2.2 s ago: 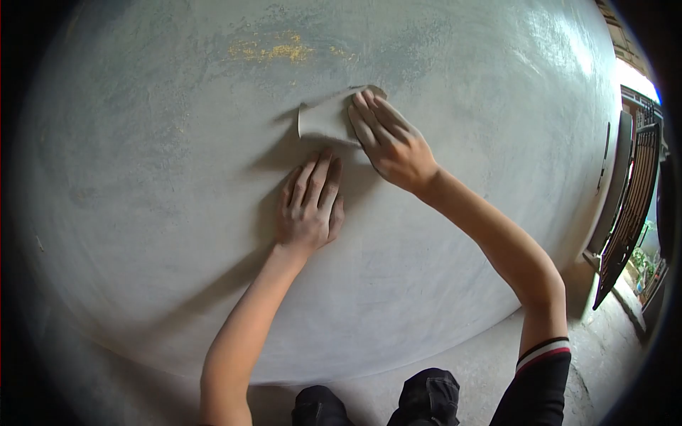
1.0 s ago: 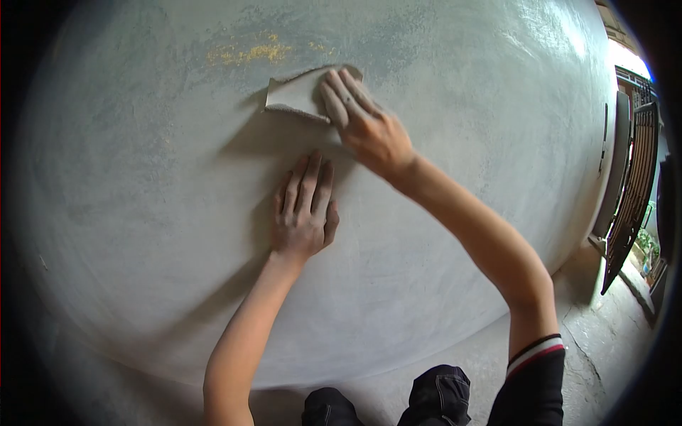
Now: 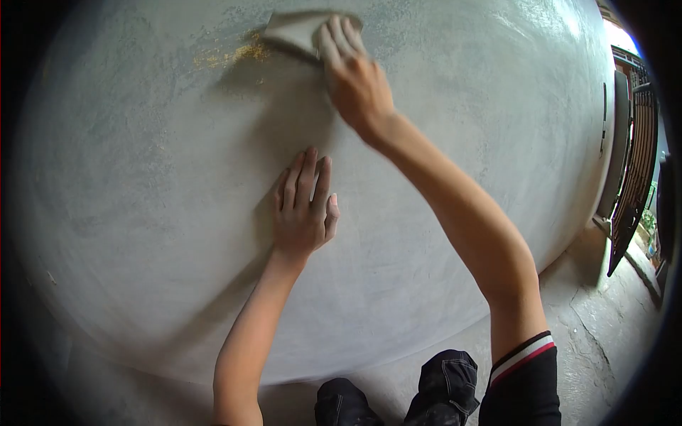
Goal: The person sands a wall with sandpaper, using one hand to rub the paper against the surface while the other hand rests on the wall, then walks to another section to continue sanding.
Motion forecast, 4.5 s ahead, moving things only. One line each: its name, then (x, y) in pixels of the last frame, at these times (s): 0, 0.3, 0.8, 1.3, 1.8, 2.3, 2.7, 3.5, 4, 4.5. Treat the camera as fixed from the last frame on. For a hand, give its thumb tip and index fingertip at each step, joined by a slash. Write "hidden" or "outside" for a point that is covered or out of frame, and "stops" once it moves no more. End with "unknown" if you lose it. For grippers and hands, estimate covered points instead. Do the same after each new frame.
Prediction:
sheet of sandpaper: (309, 32) (316, 6) (313, 6) (296, 71) (317, 91) (375, 4) outside (348, 23) (317, 92) (327, 30)
right hand: (331, 76)/(323, 38) (340, 44)/(335, 13) (339, 41)/(327, 12) (344, 72)/(318, 46) (375, 76)/(365, 61) (391, 37)/(374, 14) (399, 22)/(386, 1) (368, 62)/(361, 33) (352, 94)/(329, 66) (362, 48)/(342, 23)

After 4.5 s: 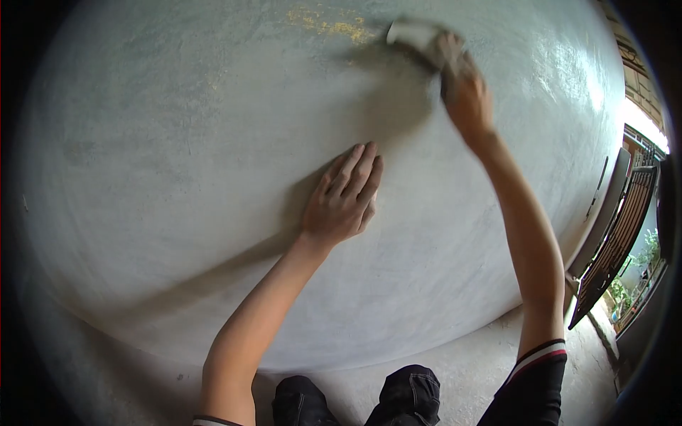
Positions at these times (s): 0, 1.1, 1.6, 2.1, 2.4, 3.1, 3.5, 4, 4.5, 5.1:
sheet of sandpaper: (423, 42) (408, 99) (411, 70) (486, 35) (399, 93) (418, 68) (425, 65) (445, 82) (451, 34) (463, 93)
left hand: (371, 191)/(379, 159) (376, 191)/(382, 160) (380, 190)/(383, 159) (382, 191)/(384, 160) (383, 193)/(384, 161) (385, 194)/(386, 161) (389, 200)/(389, 165) (452, 106)/(434, 56) (437, 49)/(440, 40) (472, 109)/(447, 93)
right hand: (446, 70)/(439, 43) (438, 116)/(431, 87) (442, 90)/(439, 63) (473, 69)/(477, 45) (440, 101)/(432, 75) (438, 98)/(443, 67) (449, 95)/(455, 63) (446, 174)/(453, 142) (450, 185)/(451, 156) (450, 189)/(450, 159)

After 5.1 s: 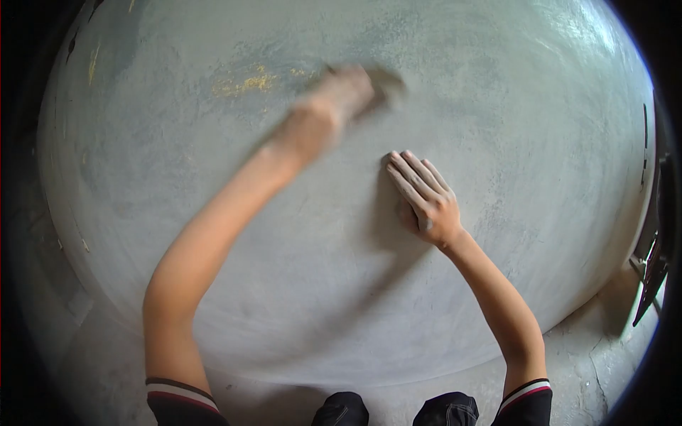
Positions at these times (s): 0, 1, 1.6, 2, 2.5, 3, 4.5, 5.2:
sheet of sandpaper: (368, 88) (360, 59) (395, 112) (364, 51) (355, 57) (376, 76) (308, 17) (347, 45)
left hand: (377, 102)/(356, 95) (367, 80)/(366, 68) (385, 116)/(379, 88) (379, 79)/(365, 60) (369, 96)/(354, 90) (390, 90)/(377, 73) (346, 48)/(343, 67) (363, 82)/(355, 71)
right hand: (413, 196)/(393, 164) (416, 201)/(396, 170) (415, 204)/(397, 172) (417, 206)/(398, 174) (417, 208)/(398, 173) (416, 212)/(397, 175) (417, 205)/(396, 175) (418, 205)/(399, 175)

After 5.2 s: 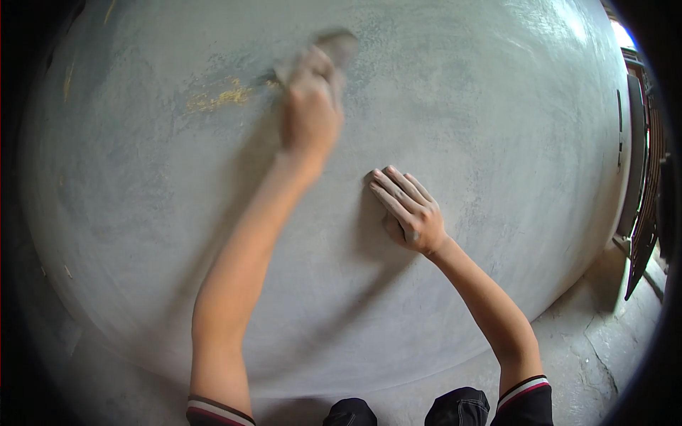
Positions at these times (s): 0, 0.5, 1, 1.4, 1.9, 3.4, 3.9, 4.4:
sheet of sandpaper: (322, 55) (365, 120) (305, 23) (345, 30) (376, 95) (399, 141) (335, 58) (401, 149)
left hand: (339, 91)/(331, 80) (353, 137)/(363, 113) (316, 73)/(309, 60) (367, 65)/(356, 41) (355, 115)/(358, 92) (359, 139)/(378, 118) (333, 88)/(332, 80) (391, 179)/(407, 148)
right hand: (399, 210)/(379, 182) (397, 214)/(376, 185) (397, 211)/(377, 184) (397, 213)/(377, 184) (399, 213)/(375, 185) (401, 221)/(379, 191) (403, 220)/(380, 192) (398, 225)/(386, 204)

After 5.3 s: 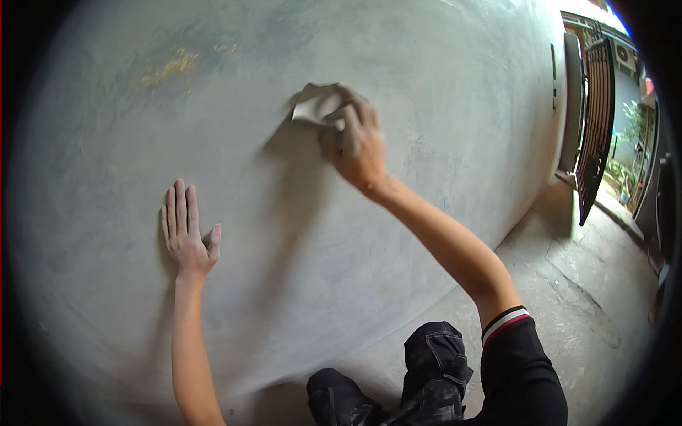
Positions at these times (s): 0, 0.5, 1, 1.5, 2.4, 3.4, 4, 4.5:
sheet of sandpaper: (323, 106) (436, 140) (434, 145) (410, 186) (431, 132) (410, 159) (407, 186) (431, 126)
left hand: (216, 222)/(188, 186) (239, 215)/(210, 189) (312, 219)/(276, 196) (328, 222)/(303, 196) (331, 224)/(310, 200) (341, 224)/(325, 200) (353, 223)/(343, 199) (354, 225)/(347, 203)
right hand: (322, 128)/(334, 109) (425, 149)/(432, 130) (417, 167)/(427, 139) (403, 194)/(405, 166) (408, 148)/(429, 125) (395, 194)/(397, 162) (395, 203)/(403, 172) (411, 151)/(420, 126)

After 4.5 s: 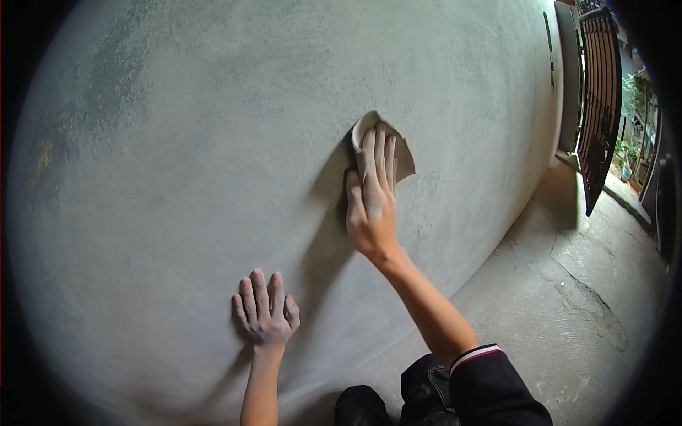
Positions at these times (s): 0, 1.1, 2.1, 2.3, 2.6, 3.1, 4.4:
sheet of sandpaper: (382, 148) (367, 150) (355, 157) (362, 194) (364, 128) (365, 209) (372, 132)
right hand: (350, 194)/(362, 152) (340, 199)/(347, 156) (338, 198)/(338, 152) (342, 209)/(348, 171) (341, 179)/(343, 140) (344, 219)/(344, 185) (355, 172)/(357, 125)

